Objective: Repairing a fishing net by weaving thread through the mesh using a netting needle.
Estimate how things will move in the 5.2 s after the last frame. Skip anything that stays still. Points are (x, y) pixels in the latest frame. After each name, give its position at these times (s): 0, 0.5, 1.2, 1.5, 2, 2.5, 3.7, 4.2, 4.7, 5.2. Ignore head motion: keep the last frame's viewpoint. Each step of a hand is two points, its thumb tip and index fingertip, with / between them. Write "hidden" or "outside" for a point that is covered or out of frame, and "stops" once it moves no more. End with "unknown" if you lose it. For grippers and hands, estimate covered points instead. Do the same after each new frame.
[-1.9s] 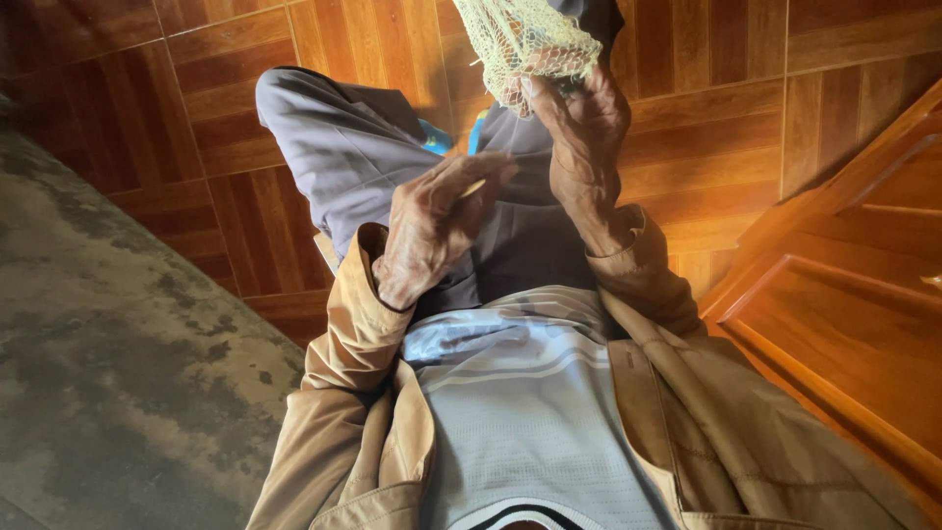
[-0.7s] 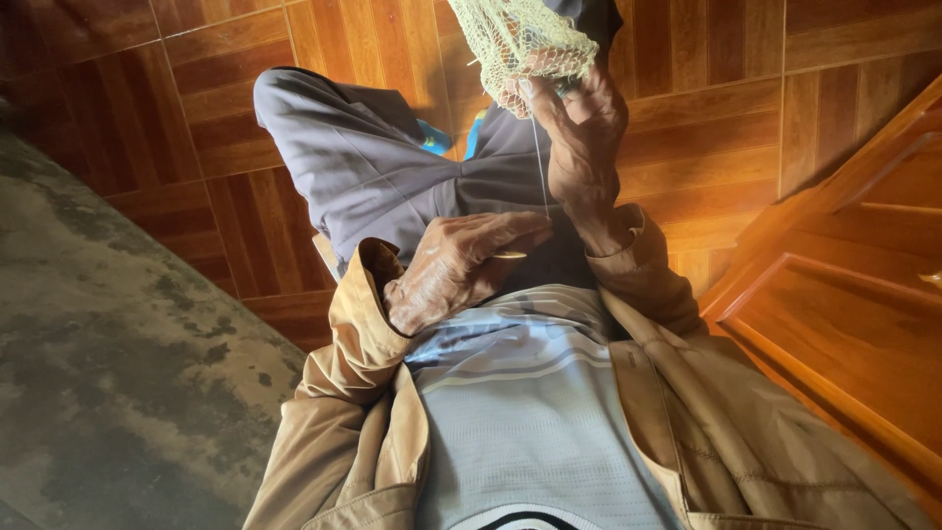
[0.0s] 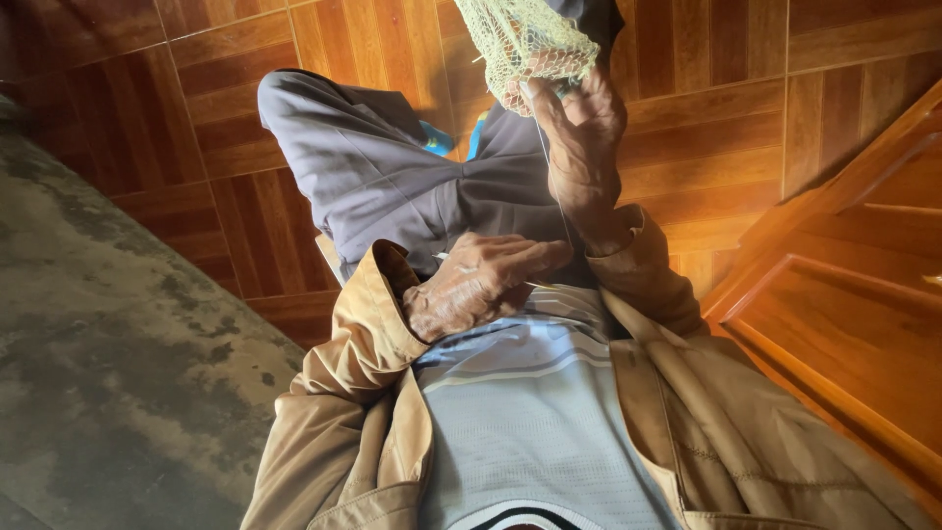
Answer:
thin netting needle wound with light blue thread: (493, 274) (502, 275) (513, 263) (508, 264) (444, 243) (414, 228) (418, 243) (401, 216) (399, 185) (440, 139)
left hand: (540, 282)/(568, 258) (519, 282)/(587, 252) (529, 264)/(596, 238) (529, 263)/(592, 241) (510, 228)/(518, 207) (465, 203)/(474, 186) (445, 227)/(466, 210) (433, 191)/(446, 161) (417, 178)/(430, 185) (445, 146)/(462, 121)
right hand: (531, 83)/(565, 46) (531, 82)/(594, 24) (517, 86)/(559, 54) (519, 80)/(560, 45) (543, 77)/(535, 80) (568, 67)/(558, 47) (568, 62)/(570, 62) (561, 56)/(566, 33) (560, 62)/(563, 52) (555, 63)/(558, 45)

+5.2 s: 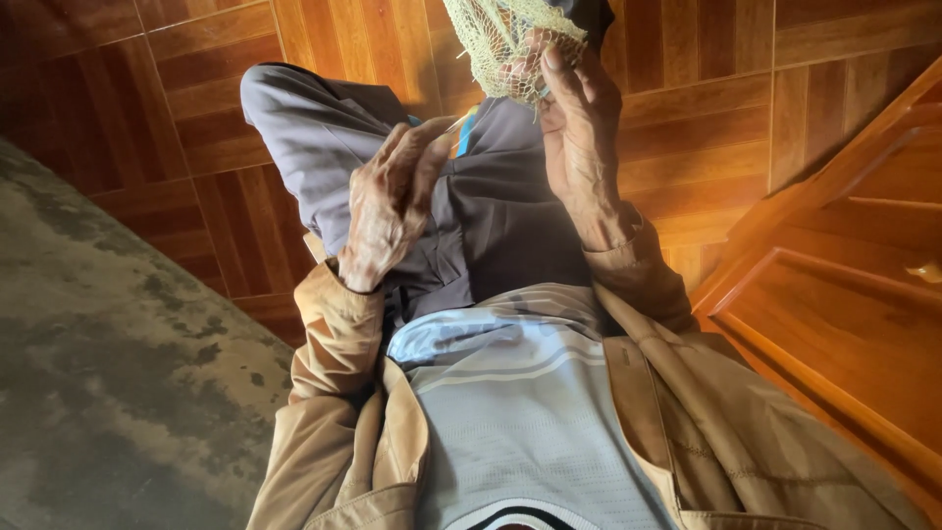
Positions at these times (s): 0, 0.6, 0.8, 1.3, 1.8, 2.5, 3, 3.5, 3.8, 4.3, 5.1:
thin netting needle wound with light blue thread: (433, 138) (461, 109) (462, 107) (464, 109) (471, 109) (493, 102) (498, 127) (510, 122) (512, 118) (510, 123) (492, 129)
left hand: (438, 146)/(455, 121) (480, 110)/(476, 76) (481, 111)/(479, 76) (487, 110)/(485, 79) (491, 110)/(487, 68) (507, 113)/(479, 48) (480, 118)/(492, 82) (494, 150)/(507, 125) (465, 123)/(474, 110) (438, 105)/(458, 111) (512, 193)/(537, 158)
right hand: (548, 61)/(551, 42) (540, 64)/(543, 37) (541, 64)/(542, 41) (536, 67)/(535, 45) (530, 69)/(529, 49) (510, 86)/(515, 63) (522, 80)/(536, 67) (531, 76)/(547, 60) (534, 73)/(559, 46) (524, 81)/(551, 55) (509, 109)/(520, 69)

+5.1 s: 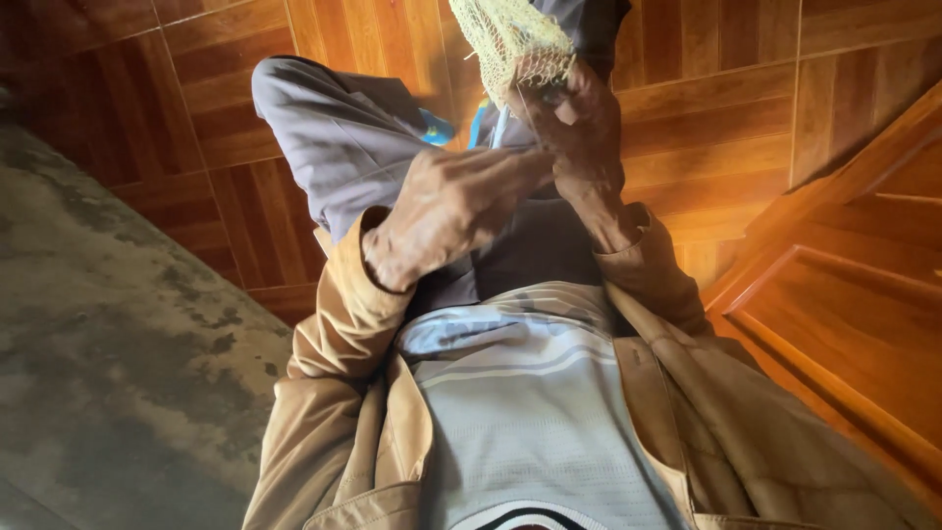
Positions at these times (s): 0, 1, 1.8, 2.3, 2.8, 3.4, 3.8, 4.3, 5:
pale yellow fishing net: (515, 41) (519, 40) (515, 46) (523, 50) (526, 57) (533, 62) stops
thin netting needle wound with light blue thread: (502, 121) (502, 117) (473, 87) (398, 72) (420, 97) (462, 149) (462, 192) (469, 213) (471, 228)
left hand: (520, 187)/(547, 152) (502, 72)/(499, 79) (429, 59)/(430, 53) (297, 46)/(309, 38) (427, 73)/(433, 92) (504, 139)/(508, 132) (509, 172)/(526, 163) (527, 203)/(534, 191) (535, 223)/(541, 208)
right hand: (519, 100)/(532, 59) (525, 99)/(542, 77) (528, 98)/(548, 91) (546, 84)/(557, 82) (553, 77)/(560, 79) (560, 71)/(565, 66) (566, 73)/(569, 62) (565, 70)/(570, 64) (562, 64)/(568, 62)

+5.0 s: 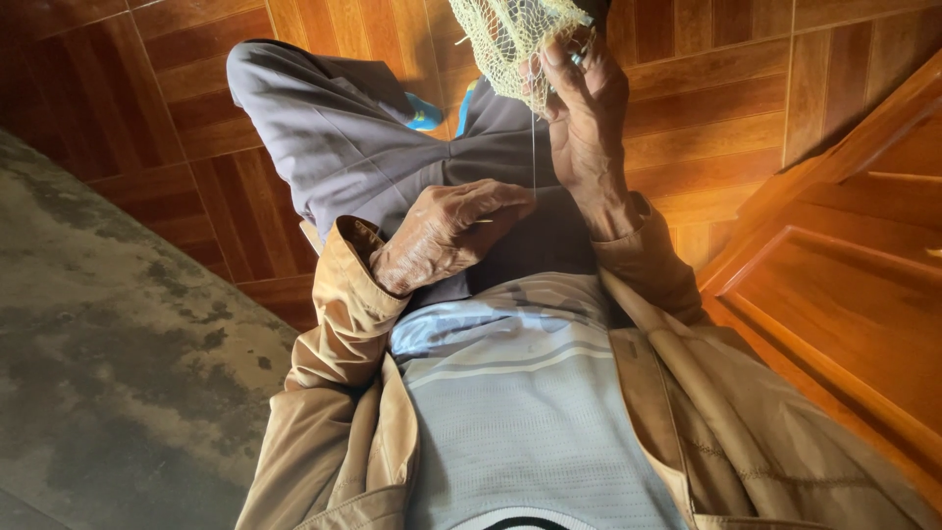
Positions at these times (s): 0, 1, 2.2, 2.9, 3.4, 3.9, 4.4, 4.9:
thin netting needle wound with light blue thread: (458, 222) (461, 233) (456, 228) (458, 229) (457, 232) (450, 222) (443, 216) (347, 159)
left hand: (523, 216)/(529, 200) (529, 234)/(537, 219) (525, 224)/(530, 215) (505, 236)/(535, 224) (506, 240)/(537, 228) (515, 223)/(528, 207) (505, 205)/(516, 191) (398, 125)/(407, 124)
right hand: (548, 47)/(555, 44) (556, 44)/(554, 43) (551, 37)/(556, 42) (560, 35)/(573, 37) (559, 32)/(571, 24) (564, 32)/(575, 21) (562, 37)/(576, 21) (564, 46)/(576, 34)

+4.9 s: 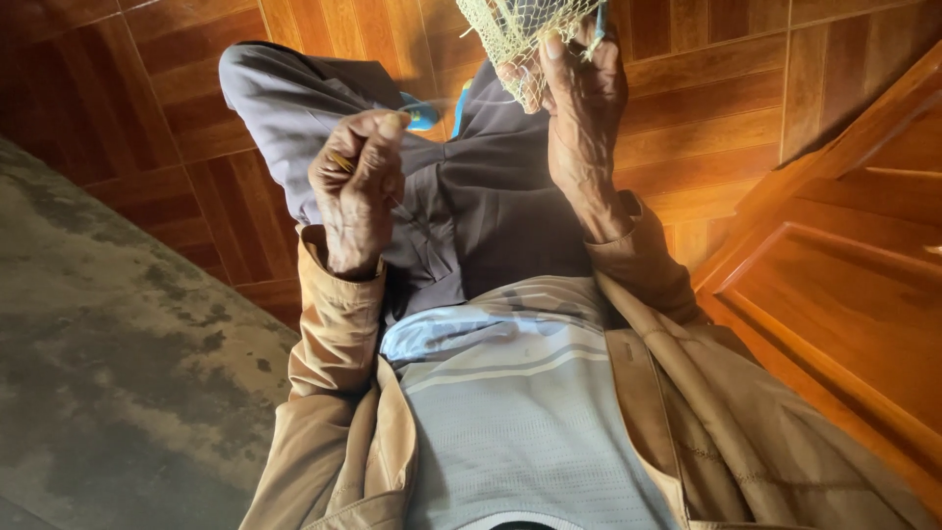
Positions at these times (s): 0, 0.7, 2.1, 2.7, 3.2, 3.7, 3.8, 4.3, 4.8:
pale yellow fishing net: (524, 37) (511, 44) (494, 51) (493, 53) (493, 54) (494, 55) (494, 55) (489, 52) (489, 45)
thin netting needle wound with light blue thread: (340, 162) (408, 149) (425, 126) (432, 127) (418, 135) (420, 136) (421, 135) (438, 126) (461, 106)
left hand: (391, 127)/(400, 125) (422, 167)/(434, 125) (462, 122)/(453, 101) (465, 132)/(454, 107) (448, 137)/(441, 114) (454, 133)/(448, 111) (456, 134)/(449, 112) (457, 128)/(438, 96) (445, 131)/(460, 78)
right hand: (558, 45)/(570, 32) (534, 54)/(552, 41) (509, 66)/(530, 31) (510, 66)/(527, 43) (509, 63)/(524, 51) (511, 67)/(525, 49) (509, 67)/(524, 52) (505, 68)/(517, 54) (494, 68)/(506, 56)

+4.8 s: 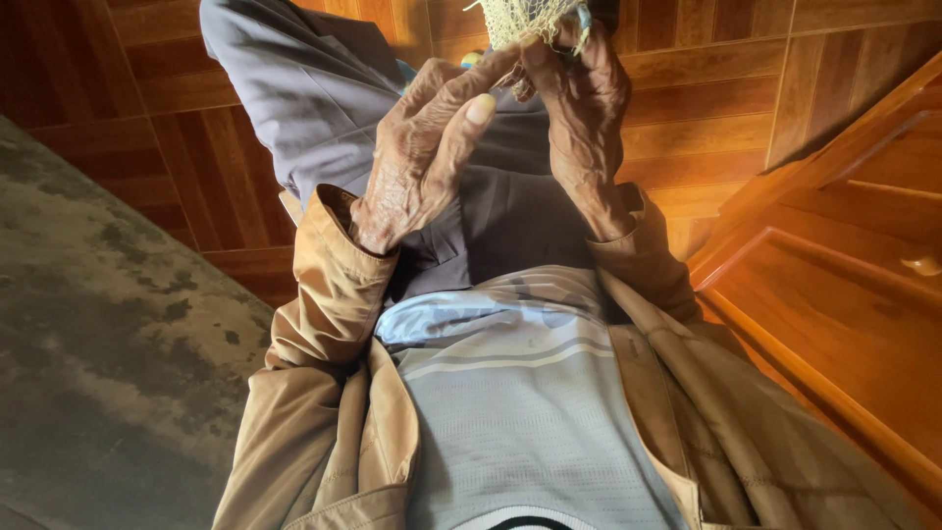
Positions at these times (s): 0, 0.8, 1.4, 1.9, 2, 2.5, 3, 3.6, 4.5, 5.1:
pale yellow fishing net: (525, 21) (530, 30) (528, 31) (528, 32) (529, 31) (524, 33) (523, 36) (518, 40) stops
thin netting needle wound with light blue thread: (493, 84) (410, 131) (303, 151) (422, 109) (421, 109) (416, 95) (403, 82) (391, 84) (373, 87) (382, 87)
left hand: (480, 110)/(500, 53) (341, 142)/(359, 115) (280, 146)/(305, 150) (462, 99)/(459, 73) (466, 103)/(461, 74) (456, 75)/(457, 89) (445, 58)/(437, 67) unknown
right hand: (529, 47)/(542, 34) (538, 46)/(553, 26) (543, 44)/(554, 36) (543, 45)/(559, 25) (543, 46)/(559, 23) (537, 47)/(556, 21) (535, 50)/(548, 33) (528, 55)/(542, 38) (521, 59)/(538, 44) (520, 62)/(536, 45)

